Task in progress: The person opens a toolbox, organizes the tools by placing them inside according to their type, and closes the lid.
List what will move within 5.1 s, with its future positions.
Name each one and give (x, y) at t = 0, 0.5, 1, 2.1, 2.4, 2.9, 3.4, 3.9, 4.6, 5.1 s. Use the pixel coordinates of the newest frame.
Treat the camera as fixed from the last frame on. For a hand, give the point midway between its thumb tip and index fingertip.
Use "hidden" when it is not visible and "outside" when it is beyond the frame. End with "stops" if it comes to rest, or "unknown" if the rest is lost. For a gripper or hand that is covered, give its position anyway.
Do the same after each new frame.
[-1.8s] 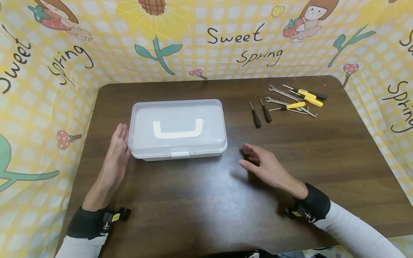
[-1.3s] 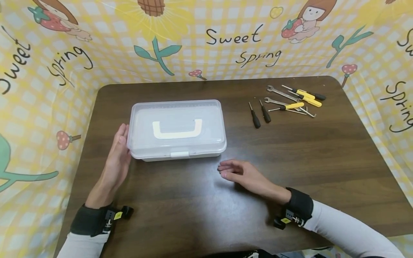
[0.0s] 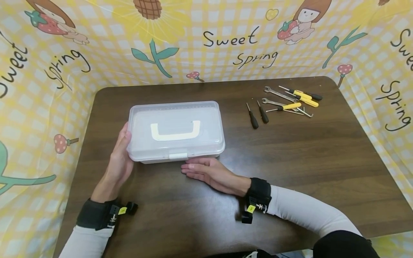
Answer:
right hand: (182, 163) (175, 163) (173, 159) (174, 156) stops

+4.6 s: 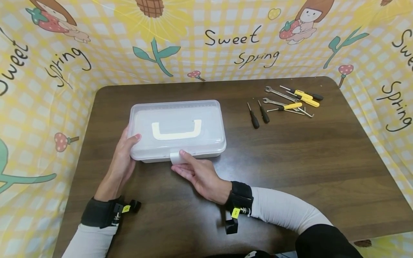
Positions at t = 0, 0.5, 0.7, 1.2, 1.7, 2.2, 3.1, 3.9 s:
right hand: (175, 154) (175, 155) (174, 156) (172, 162) (174, 164) (177, 166) (195, 169) (222, 136)

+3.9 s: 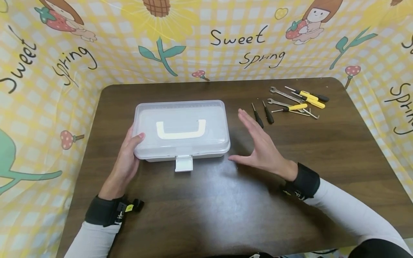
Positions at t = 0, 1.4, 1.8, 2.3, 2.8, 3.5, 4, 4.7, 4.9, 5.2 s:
white plastic toolbox with clear lid: (182, 131) (182, 131) (182, 131) (182, 130) (182, 129) (182, 126) (181, 122) stops
left hand: (136, 125) (134, 124) (126, 122) (123, 124) (122, 124) (123, 126) (125, 124) stops
right hand: (227, 137) (207, 136) (207, 136) (207, 129) (207, 117) (206, 96) (206, 80) (204, 61) stops

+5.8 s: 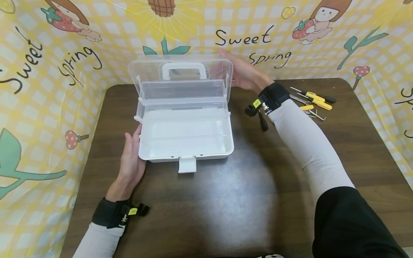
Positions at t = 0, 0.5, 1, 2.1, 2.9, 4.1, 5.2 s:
right hand: (208, 56) (209, 58) (209, 58) (211, 72) (212, 81) (217, 84) (228, 83)

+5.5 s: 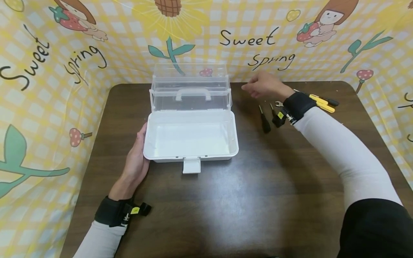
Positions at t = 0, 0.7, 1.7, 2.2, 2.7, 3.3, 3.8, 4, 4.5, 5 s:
small black screwdriver: (265, 120) (265, 120) (265, 120) (265, 117) (261, 115) (261, 96) (247, 74) (238, 68) (206, 57) (196, 63)
right hand: (237, 91) (252, 111) (256, 122) (259, 122) (259, 118) (259, 104) (244, 80) (235, 73) (205, 60) (195, 64)

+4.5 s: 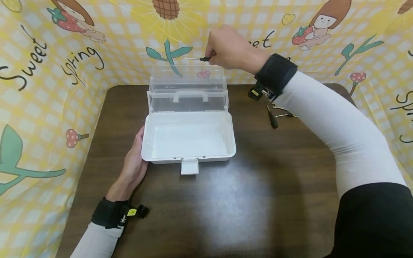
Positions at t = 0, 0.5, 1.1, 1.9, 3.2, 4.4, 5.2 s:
small black screwdriver: (203, 59) (194, 65) (188, 74) (192, 79) stops
right hand: (203, 62) (193, 66) (187, 75) (184, 78) (189, 68) (253, 67) (273, 97)

